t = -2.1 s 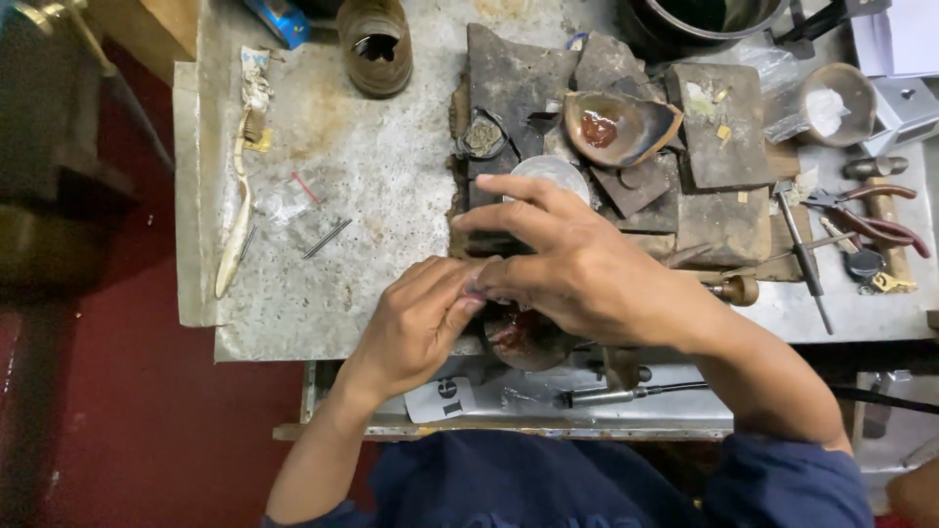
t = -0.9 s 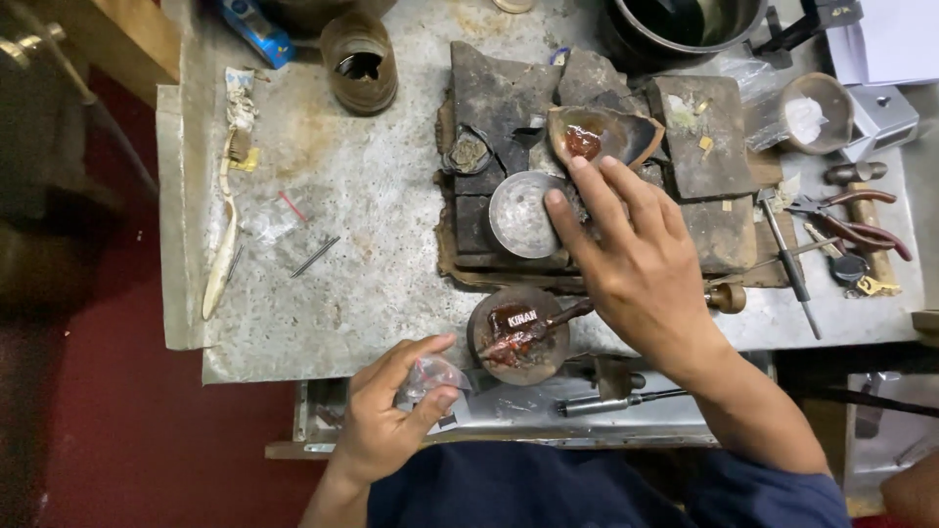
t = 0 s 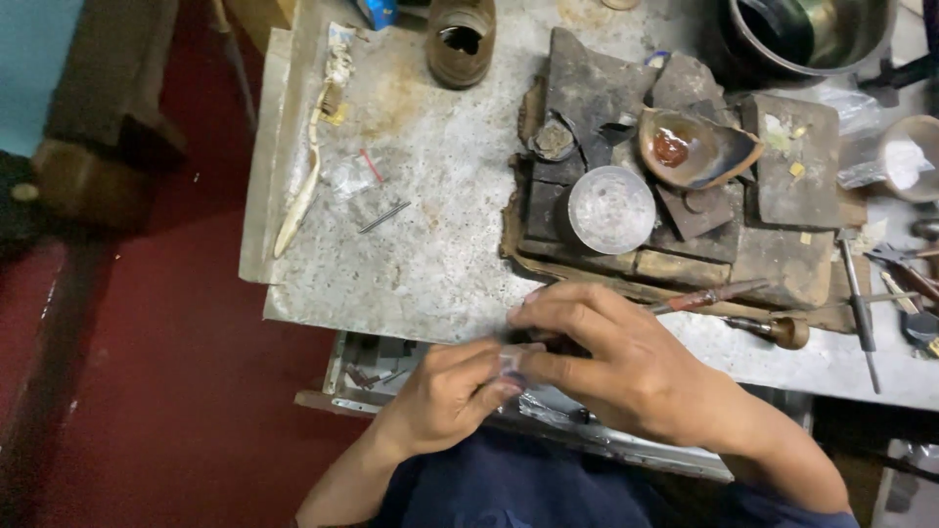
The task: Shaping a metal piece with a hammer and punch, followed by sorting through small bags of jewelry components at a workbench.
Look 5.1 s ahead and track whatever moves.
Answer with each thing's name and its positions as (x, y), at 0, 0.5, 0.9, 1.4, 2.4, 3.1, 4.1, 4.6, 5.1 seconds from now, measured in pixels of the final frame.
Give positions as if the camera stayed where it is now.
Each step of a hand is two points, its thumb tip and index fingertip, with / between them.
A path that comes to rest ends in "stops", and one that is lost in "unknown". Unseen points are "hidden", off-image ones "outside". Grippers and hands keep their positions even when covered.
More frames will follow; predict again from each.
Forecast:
small clear plastic bag: (514, 362) (534, 418) (542, 452) (552, 461) (578, 449) (529, 413) (581, 501) (580, 518) (561, 476)
small zip bag with red strip: (357, 173) (357, 173) (357, 173) (357, 173) (357, 173) (355, 162) (463, 461) (567, 508) hidden
metal-lined drawer: (536, 414) (536, 414) (536, 414) (536, 414) (536, 414) (573, 405) (585, 430) (568, 424) (568, 424)
left hand: (520, 382)/(514, 376) (521, 433)/(529, 405) (537, 452)/(541, 438) (546, 463)/(551, 446) (571, 461)/(568, 447) (353, 169)/(343, 109) (463, 474)/(473, 460) (572, 524)/(578, 514) (556, 480)/(555, 469)
right hand: (538, 377)/(521, 355) (567, 442)/(543, 417) (557, 468)/(547, 452) (563, 464)/(562, 456) (597, 457)/(590, 454) (545, 434)/(545, 432) (596, 514)/(598, 513) (590, 523)/(591, 522) (563, 481)/(568, 476)

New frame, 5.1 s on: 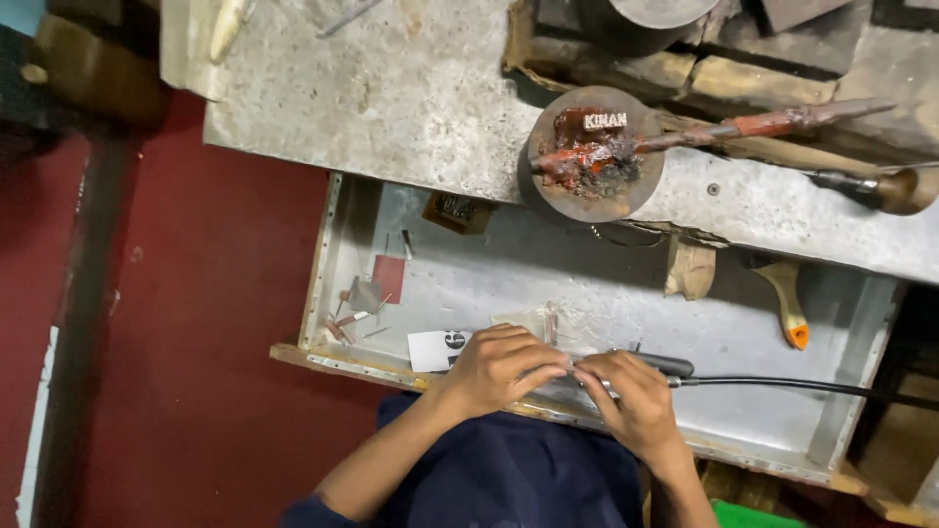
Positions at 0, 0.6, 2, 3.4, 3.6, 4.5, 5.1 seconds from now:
small clear plastic bag: (572, 368) (536, 322) (609, 427) (640, 351) (646, 348) (647, 342) (649, 337)
large clear bag stuffed with small bags: hidden hidden hidden (505, 257) (505, 257) (487, 271) (511, 276)
black smartphone: hidden hidden (502, 261) (480, 211) (487, 217) (469, 225) hidden
left hand: (565, 372)/(565, 359) (520, 325)/(523, 323) (596, 422)/(597, 410) (467, 242)/(468, 252) (472, 247)/(477, 253) (466, 266)/(449, 227) (493, 260)/(486, 254)
right hand: (575, 375)/(581, 370) (596, 305)/(625, 285) (609, 431)/(600, 418) (656, 352)/(659, 352) (666, 347)/(669, 348) (585, 295)/(604, 301) (653, 350)/(650, 343)

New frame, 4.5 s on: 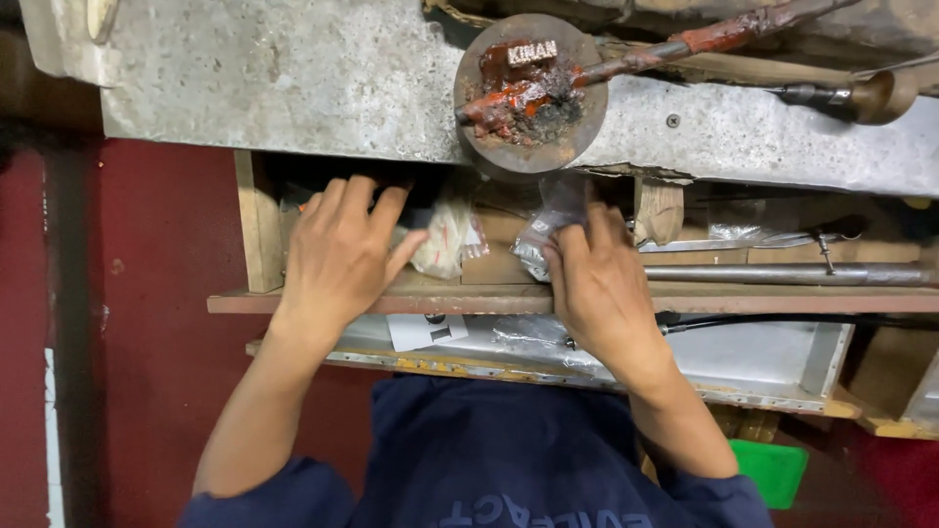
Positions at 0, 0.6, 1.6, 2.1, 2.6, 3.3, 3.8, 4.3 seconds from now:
small clear plastic bag: (617, 290) (616, 284) (685, 301) (698, 305) (538, 281) (528, 241) (522, 218) (557, 231)
zip bag with handwritten numbers: (544, 239) (544, 239) (588, 240) (607, 264) (494, 263) (389, 252) (360, 253) (265, 304)
large clear bag stuffed with small bags: (443, 235) (464, 235) stops
left hand: (423, 233)/(400, 193) (453, 223)/(444, 217) (535, 248)/(571, 233) (571, 251)/(568, 244) (434, 240)/(468, 211) (380, 253)/(403, 261) (373, 273)/(394, 238) (238, 238)/(331, 218)
right hand: (549, 248)/(570, 252) (623, 297)/(618, 290) (700, 304)/(695, 308) (710, 307)/(702, 308) (554, 283)/(543, 281) (560, 202)/(575, 191) (549, 229)/(542, 228) (588, 243)/(582, 237)

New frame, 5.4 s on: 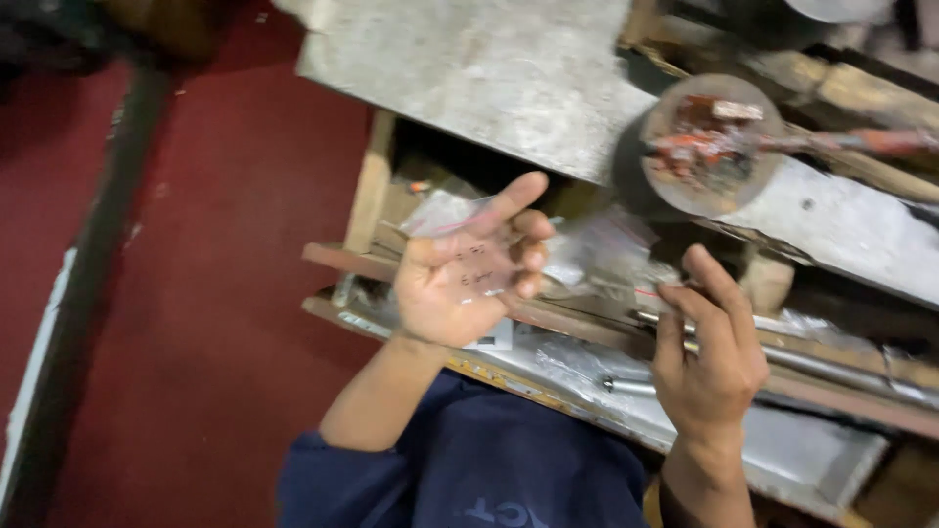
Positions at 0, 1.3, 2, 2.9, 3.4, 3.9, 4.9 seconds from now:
small clear plastic bag: (654, 290) (685, 342) (674, 357) (723, 342) (688, 352) (664, 342) (661, 363)
zip bag with handwritten numbers: (477, 264) (650, 305) (637, 323) (618, 309) (646, 323) (641, 335) (652, 357)
left hand: (453, 245)/(538, 183) (627, 306)/(629, 317) (607, 293)/(613, 322) (604, 296)/(621, 303) (606, 317)/(619, 326) (640, 356)/(626, 358) (649, 345)/(648, 296)
right hand: (675, 297)/(668, 290) (691, 342)/(685, 327) (677, 354)/(667, 341) (723, 347)/(728, 335) (697, 352)/(693, 340) (665, 360)/(731, 340) (667, 368)/(672, 359)

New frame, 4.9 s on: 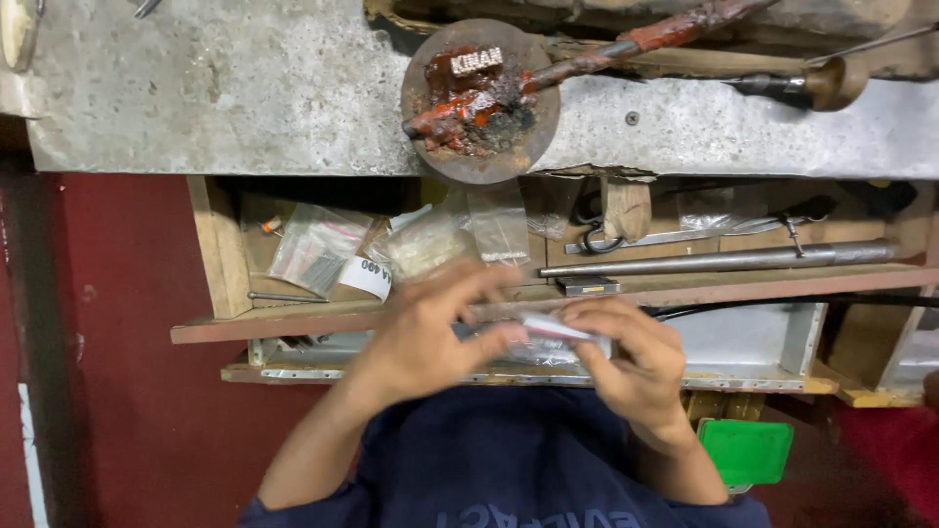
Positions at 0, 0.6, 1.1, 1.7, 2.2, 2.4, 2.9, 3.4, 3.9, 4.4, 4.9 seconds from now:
small clear plastic bag: (558, 327) (559, 322) (547, 346) (631, 292) (531, 268) (492, 259) hidden hidden hidden hidden hidden
zip bag with handwritten numbers: (540, 329) (548, 321) (539, 348) (622, 290) hidden hidden hidden hidden hidden hidden hidden
large clear bag stuffed with small bags: (436, 246) (436, 246) (436, 246) (494, 253) (486, 265) (467, 265) (478, 251) (466, 252) (460, 254) (437, 258) (437, 258)
left hand: (523, 323)/(514, 271) (499, 289)/(505, 282) (530, 361)/(521, 339) (495, 289)/(496, 203) (478, 286)/(489, 218) (488, 298)/(484, 225) (481, 293)/(471, 197) (466, 306)/(464, 220) (433, 283)/(436, 271) (199, 180)/(185, 150) (62, 42)/outside
right hand: (565, 331)/(566, 321) (570, 325)/(571, 323) (555, 335)/(561, 322) (646, 303)/(662, 295) (526, 274)/(521, 270) (474, 263)/(478, 249) (482, 253)/(471, 257) (481, 271)/(493, 272) (494, 263)/(489, 244) (579, 320)/(582, 312) (597, 302)/(599, 298)

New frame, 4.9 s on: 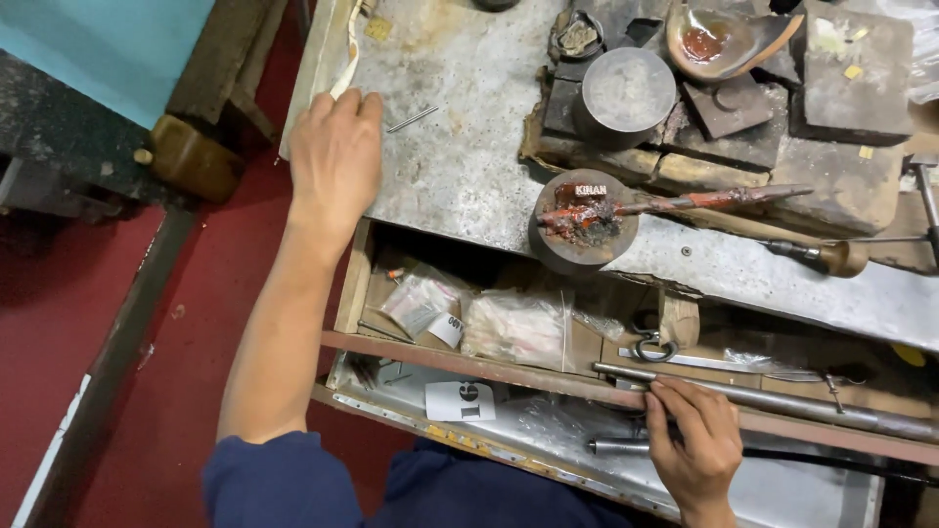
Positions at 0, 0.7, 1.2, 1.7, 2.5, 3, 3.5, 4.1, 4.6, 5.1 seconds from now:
wooden drawer: (631, 345) (631, 345) (631, 345) (631, 345) (631, 345) (631, 345) (624, 323) hidden hidden hidden
pair of thin metal rods: (412, 119) (429, 137) (410, 162) (383, 174) (405, 207) hidden hidden hidden hidden hidden
left hand: (349, 135)/(369, 100) (416, 142)/(416, 132) (383, 176)/(414, 140) (346, 192)/(352, 147) (362, 224)/(388, 236) (410, 411)/(427, 406) (420, 296)/(420, 292) (419, 278)/(410, 283) (474, 315)/(480, 308) (487, 328)/(494, 319)
right hand: (652, 391)/(654, 389) (652, 388)/(654, 386) (650, 386)/(652, 387) (649, 387)/(652, 386) (649, 386)/(651, 386) (777, 453)/(773, 457) (744, 366)/(779, 394) (694, 347)/(705, 345) (671, 495)/(732, 472) (712, 476)/(767, 452)

